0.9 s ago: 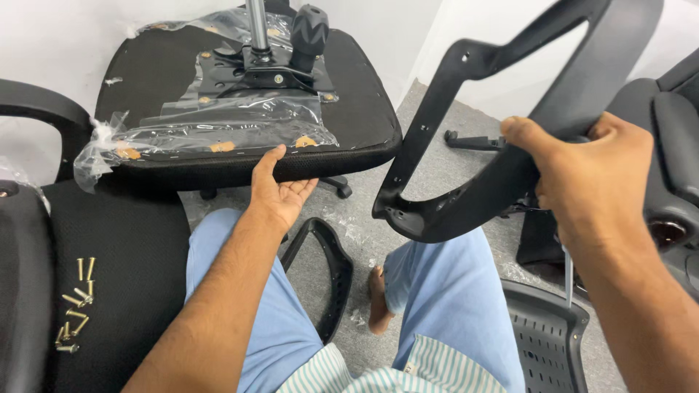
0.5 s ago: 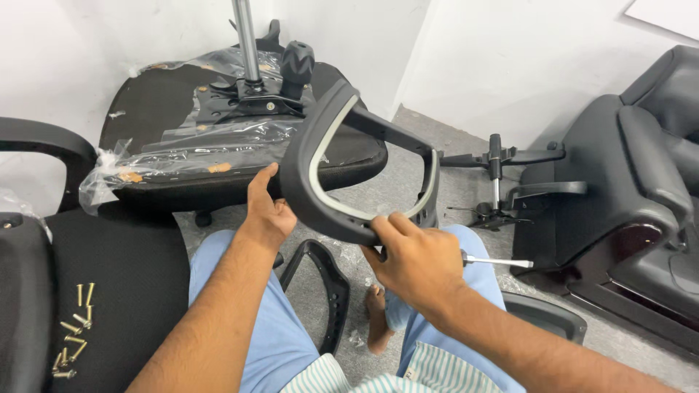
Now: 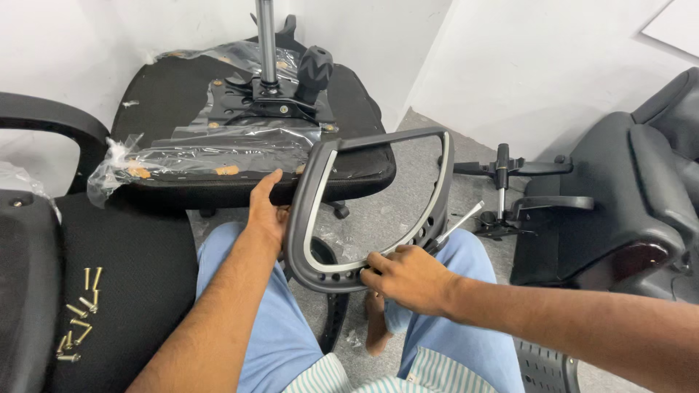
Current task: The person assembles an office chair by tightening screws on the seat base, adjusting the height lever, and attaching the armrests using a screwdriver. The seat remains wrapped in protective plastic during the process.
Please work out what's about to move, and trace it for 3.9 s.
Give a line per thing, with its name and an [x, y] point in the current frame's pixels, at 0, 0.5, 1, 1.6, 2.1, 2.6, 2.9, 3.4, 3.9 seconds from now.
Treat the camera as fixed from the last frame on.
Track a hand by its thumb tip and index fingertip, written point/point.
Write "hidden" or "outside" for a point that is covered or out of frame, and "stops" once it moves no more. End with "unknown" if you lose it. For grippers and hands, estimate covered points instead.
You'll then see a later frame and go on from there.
black loop armrest with grey trim: [366, 207] [344, 207] [338, 203] [315, 179] [306, 181] [305, 174] [309, 178] [312, 175] [320, 152]
black-handled screwdriver: [446, 235] [406, 233] [394, 223] [338, 258] [322, 253] [307, 247] [297, 248] [294, 237] [313, 229]
black chair seat with plastic wrap and gas lift: [253, 126] [246, 131] [247, 131] [246, 118] [249, 116] [242, 110] [251, 113] [258, 110] [271, 111]
left hand: [278, 167]/[304, 193] [283, 180]/[300, 204] [281, 180]/[292, 197] [245, 157]/[282, 174] [253, 159]/[278, 182] [252, 153]/[277, 174] [259, 157]/[282, 176] [278, 157]/[295, 175] [307, 157]/[322, 186]
right hand: [384, 283]/[374, 274] [362, 286]/[353, 276] [369, 304]/[358, 279] [279, 190]/[283, 240] [242, 209]/[269, 238] [271, 156]/[275, 191] [273, 155]/[276, 184] [296, 147]/[294, 164] [317, 142]/[318, 159]

